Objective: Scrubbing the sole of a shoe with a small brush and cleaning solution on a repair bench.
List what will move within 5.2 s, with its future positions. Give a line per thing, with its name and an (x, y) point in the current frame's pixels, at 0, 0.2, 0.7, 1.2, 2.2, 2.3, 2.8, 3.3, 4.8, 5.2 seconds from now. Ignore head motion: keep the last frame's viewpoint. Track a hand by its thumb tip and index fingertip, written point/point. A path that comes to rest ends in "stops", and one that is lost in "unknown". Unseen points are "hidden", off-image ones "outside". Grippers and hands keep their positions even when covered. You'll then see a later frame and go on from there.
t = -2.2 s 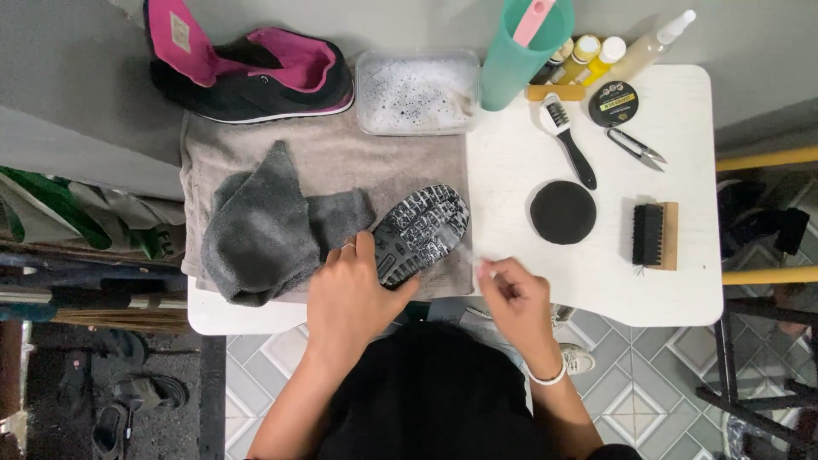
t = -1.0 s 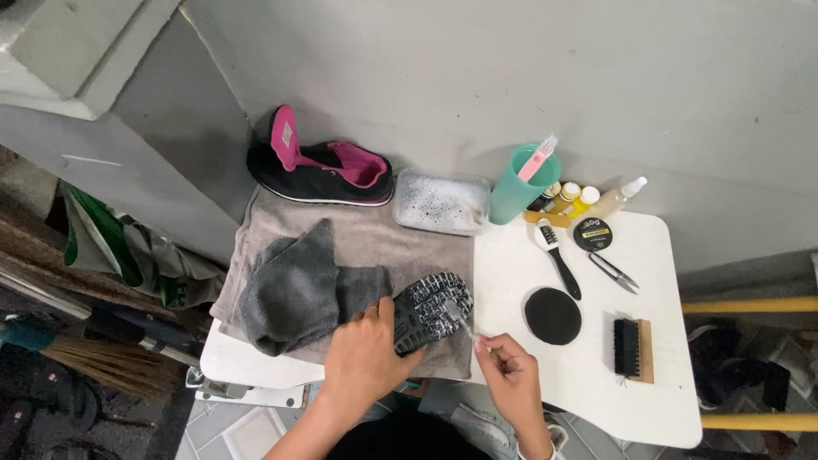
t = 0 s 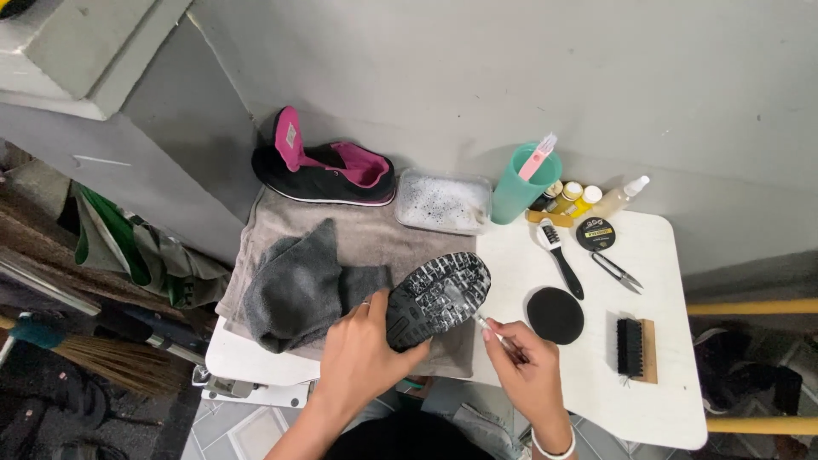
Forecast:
black sneaker with soapy treaded sole: (432, 304) (436, 298) (430, 298) (423, 291) (416, 291) (417, 292) (419, 292) (421, 295) (431, 289) (430, 291)
clear white toothbrush: (487, 326) (490, 321) (490, 302) (471, 304) (469, 303) (467, 301) (476, 298) (476, 302) (486, 293) (480, 300)
left hand: (426, 341)/(385, 295) (428, 337)/(387, 290) (425, 340)/(380, 301) (419, 335)/(374, 294) (414, 334)/(365, 296) (414, 334)/(366, 295) (415, 336)/(368, 297) (414, 337)/(371, 301) (423, 327)/(381, 290) (426, 332)/(382, 289)
right hand: (488, 338)/(488, 342) (491, 332)/(493, 335) (494, 317)/(496, 316) (478, 318)/(475, 313) (470, 314)/(473, 319) (471, 317)/(471, 318) (480, 311)/(479, 313) (481, 315)/(485, 325) (488, 305)/(485, 305) (482, 313)/(483, 314)

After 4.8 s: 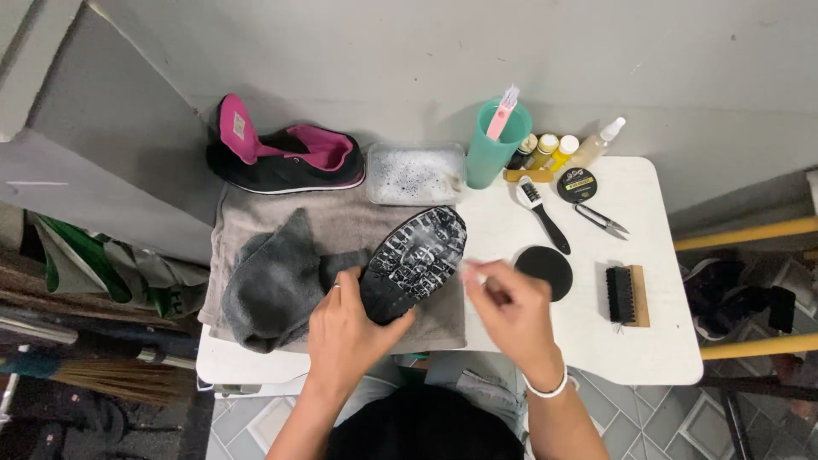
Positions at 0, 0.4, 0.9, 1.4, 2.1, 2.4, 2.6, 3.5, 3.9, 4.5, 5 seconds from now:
black sneaker with soapy treaded sole: (410, 267) (410, 268) (407, 268) (408, 268) (389, 262) (371, 258) (362, 257) (359, 256) (359, 256) (358, 254) (371, 256)
clear white toothbrush: (463, 264) (458, 273) (460, 273) (468, 264) (486, 270) (464, 224) (446, 222) (440, 228) (441, 243) (431, 239) (463, 258)
left hand: (407, 307)/(358, 276) (411, 311)/(360, 275) (408, 309)/(358, 276) (410, 309)/(360, 274) (395, 306)/(342, 271) (388, 298)/(332, 264) (379, 296)/(328, 264) (376, 295)/(326, 265) (377, 295)/(326, 264) (377, 292)/(327, 263) (390, 296)/(328, 262)
right hand: (465, 277)/(463, 277) (462, 286)/(462, 286) (470, 287)/(470, 291) (480, 274)/(479, 276) (496, 284)/(494, 276) (467, 235)/(465, 227) (447, 230)/(445, 223) (443, 243)/(442, 232) (447, 261)/(443, 252) (435, 256)/(432, 251) (477, 275)/(471, 268)

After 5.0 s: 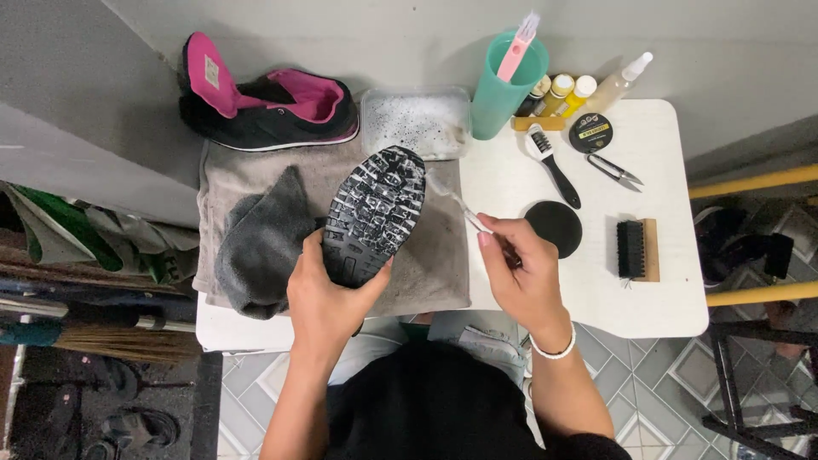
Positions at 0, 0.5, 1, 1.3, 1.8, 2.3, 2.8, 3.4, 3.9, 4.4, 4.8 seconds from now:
black sneaker with soapy treaded sole: (372, 218) (377, 222) (380, 222) (380, 222) (382, 220) (358, 212) (352, 214) (365, 220) (375, 221) (386, 226) (384, 227)
clear white toothbrush: (472, 218) (460, 224) (491, 234) (459, 233) (460, 238) (492, 196) (430, 200) (445, 214) (472, 203) (488, 211) (473, 199)
left hand: (394, 261)/(326, 226) (396, 266)/(329, 228) (398, 265)/(331, 228) (398, 264)/(330, 228) (396, 265)/(330, 227) (380, 254)/(313, 228) (375, 256)/(307, 227) (385, 263)/(316, 232) (394, 265)/(324, 231) (396, 269)/(333, 233) (394, 274)/(332, 235)
right hand: (487, 237)/(480, 229) (477, 237)/(474, 242) (507, 246)/(502, 247) (473, 244)/(470, 248) (472, 249)/(469, 252) (505, 210)/(499, 204) (436, 224)/(432, 215) (462, 221)/(455, 225) (486, 209)/(482, 207) (504, 219)/(503, 222) (488, 206)/(483, 206)

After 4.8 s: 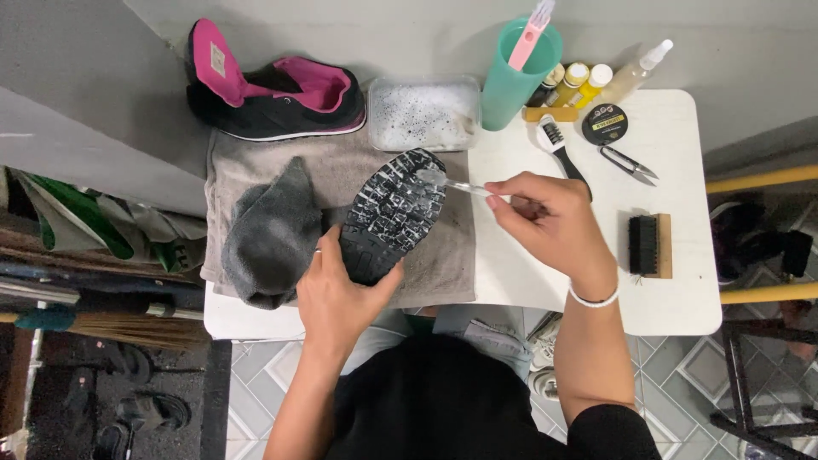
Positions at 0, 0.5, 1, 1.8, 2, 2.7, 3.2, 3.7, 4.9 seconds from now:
black sneaker with soapy treaded sole: (390, 218) (388, 218) (385, 219) (396, 225) (397, 224) (389, 221) (359, 217) (362, 218) (392, 226)
clear white toothbrush: (481, 190) (505, 192) (497, 194) (451, 198) (475, 213) (499, 179) (445, 184) (461, 196) (439, 196)
left hand: (400, 266)/(338, 226) (398, 264)/(335, 227) (396, 265)/(334, 228) (400, 273)/(343, 231) (400, 270)/(344, 230) (396, 268)/(335, 230) (380, 262)/(315, 229) (382, 262)/(317, 228) (402, 273)/(340, 236)
right hand: (496, 198)/(491, 198) (523, 202)/(520, 202) (511, 203)/(512, 208) (466, 207)/(467, 213) (489, 219)/(488, 222) (511, 192)/(511, 196) (451, 199)/(447, 192) (466, 210)/(463, 206) (453, 210)/(447, 215)

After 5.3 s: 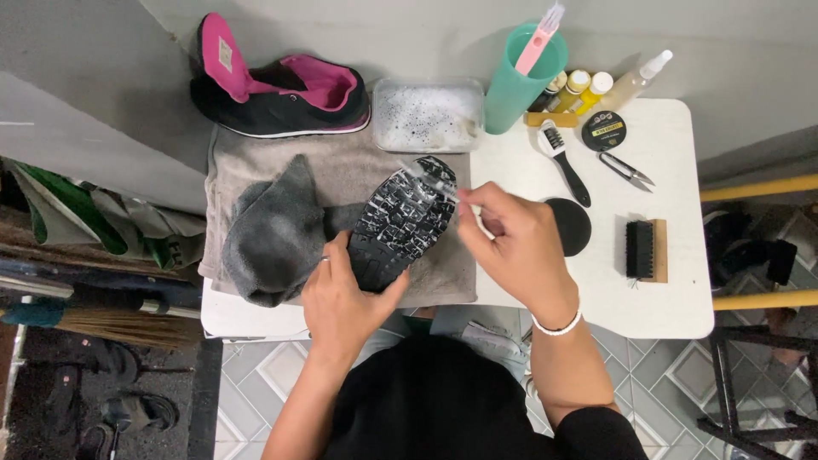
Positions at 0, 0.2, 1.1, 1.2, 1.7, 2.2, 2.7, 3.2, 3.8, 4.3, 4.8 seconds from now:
black sneaker with soapy treaded sole: (399, 226) (401, 229) (404, 226) (403, 226) (428, 241) (433, 245) (419, 234) (415, 228) (382, 211) (369, 211) (413, 234)
clear white toothbrush: (454, 194) (455, 203) (458, 201) (452, 209) (503, 202) (484, 231) (489, 217) (444, 230) (463, 187) (463, 203) (471, 257)
left hand: (402, 274)/(347, 235) (403, 273)/(351, 234) (404, 271)/(351, 233) (403, 271)/(352, 233) (421, 279)/(382, 245) (426, 283)/(389, 246) (419, 275)/(371, 235) (415, 268)/(365, 227) (394, 257)/(328, 222) (389, 253)/(322, 221) (414, 278)/(359, 231)
right hand: (466, 207)/(465, 212) (469, 213)/(471, 220) (471, 214)/(466, 217) (462, 225)/(460, 229) (519, 214)/(516, 216) (504, 244)/(506, 249) (497, 232)/(493, 220) (455, 243)/(449, 238) (470, 202)/(466, 189) (472, 222)/(467, 219) (479, 270)/(476, 261)

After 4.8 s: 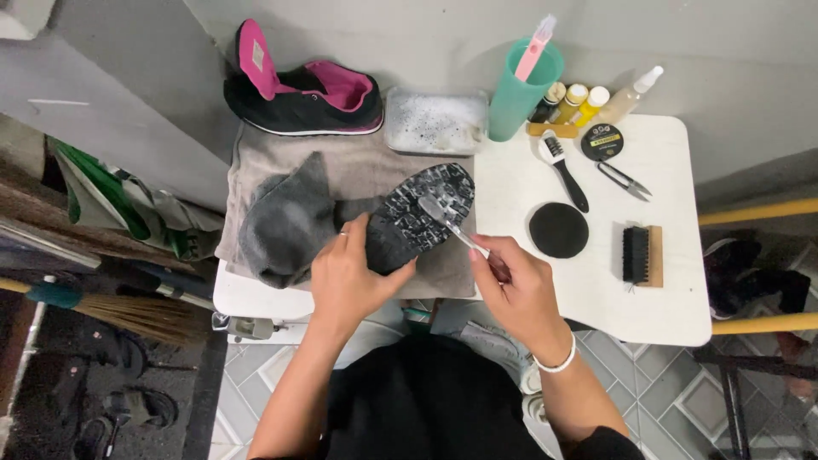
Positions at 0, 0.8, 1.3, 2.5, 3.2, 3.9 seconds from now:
black sneaker with soapy treaded sole: (415, 221) (428, 226) (425, 224) (414, 214) (371, 196) (373, 195)
clear white toothbrush: (468, 240) (466, 215) (474, 228) (500, 202) (450, 172) (440, 184)
left hand: (415, 262)/(366, 215) (423, 266)/(385, 218) (421, 263)/(381, 215) (415, 252)/(367, 213) (388, 237)/(328, 206) (389, 236)/(330, 205)
right hand: (475, 253)/(472, 244) (476, 226)/(470, 224) (485, 241)/(482, 237) (508, 217)/(504, 222) (452, 187)/(452, 174) (445, 201)/(442, 190)

